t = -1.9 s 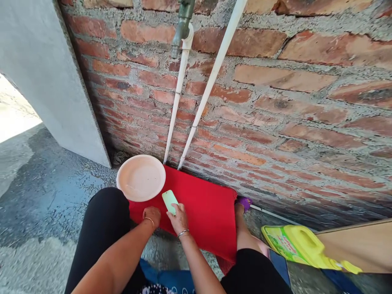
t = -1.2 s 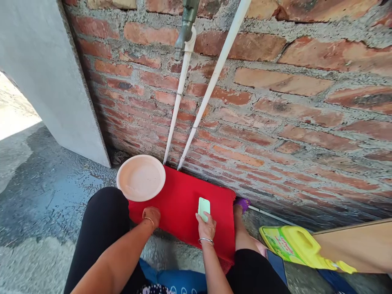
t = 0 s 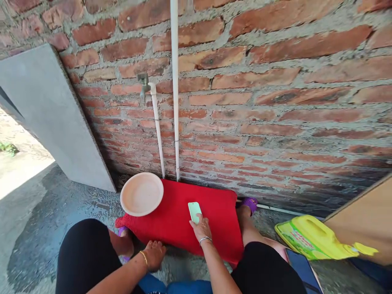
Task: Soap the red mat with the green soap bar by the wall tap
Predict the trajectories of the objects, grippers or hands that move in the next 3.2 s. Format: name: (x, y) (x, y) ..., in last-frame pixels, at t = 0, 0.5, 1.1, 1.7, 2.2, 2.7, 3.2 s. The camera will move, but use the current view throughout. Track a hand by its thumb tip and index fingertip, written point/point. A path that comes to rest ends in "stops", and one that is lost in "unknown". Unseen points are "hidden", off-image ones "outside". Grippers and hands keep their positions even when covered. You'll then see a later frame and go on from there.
green soap bar: (195, 212) (196, 213) (170, 198) (217, 215) (187, 214) (194, 222) (211, 232)
left hand: (161, 268)/(164, 251) (160, 276)/(166, 260) (161, 258)/(167, 247) (160, 246)/(164, 233) (156, 231)/(156, 217) stops
right hand: (192, 221)/(195, 215) (194, 221)/(197, 215) (167, 204)/(170, 201) (208, 218)/(214, 218) (185, 225)/(187, 219) (192, 233)/(194, 229) (208, 244)/(213, 239)

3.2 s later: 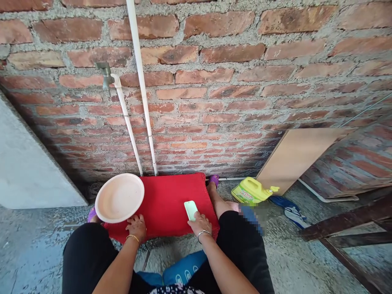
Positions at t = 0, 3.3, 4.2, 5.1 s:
green soap bar: (191, 211) (193, 203) (171, 212) (177, 201)
right hand: (190, 221)/(193, 216) (185, 212)/(187, 212) (173, 223)/(175, 217) (176, 211)/(178, 207)

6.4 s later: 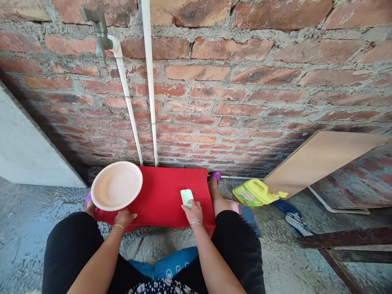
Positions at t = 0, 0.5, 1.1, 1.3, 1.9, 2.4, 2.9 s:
green soap bar: (187, 198) (173, 200) (183, 198) (162, 194) (157, 185) (196, 187) (181, 191)
right hand: (183, 205)/(186, 204) (171, 210)/(174, 206) (179, 205)/(182, 203) (160, 203)/(162, 200) (154, 193)/(157, 190) (193, 193)/(196, 192) (178, 200)/(180, 196)

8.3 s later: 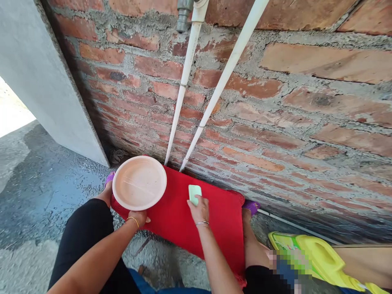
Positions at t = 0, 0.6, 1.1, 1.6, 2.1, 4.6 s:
green soap bar: (195, 194) (208, 195) (195, 182) (186, 186) (177, 191) (227, 230)
right hand: (190, 201)/(194, 196) (201, 200)/(206, 197) (194, 190)/(194, 184) unknown

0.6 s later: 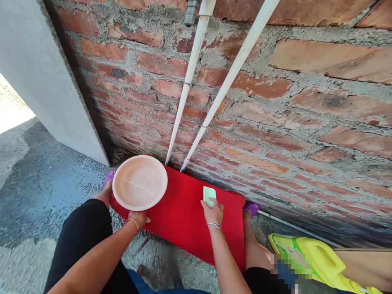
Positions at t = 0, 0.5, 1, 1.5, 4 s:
green soap bar: (209, 196) (196, 182) (187, 186) (178, 191) (228, 232)
right hand: (202, 201)/(207, 198) (195, 190)/(195, 185) unknown

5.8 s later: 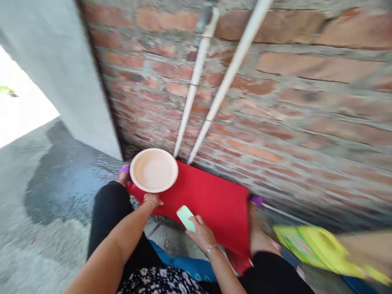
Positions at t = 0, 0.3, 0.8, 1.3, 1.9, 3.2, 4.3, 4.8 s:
green soap bar: (186, 218) (182, 216) (175, 214) (155, 207) (158, 204) (214, 232) (183, 209) (221, 216)

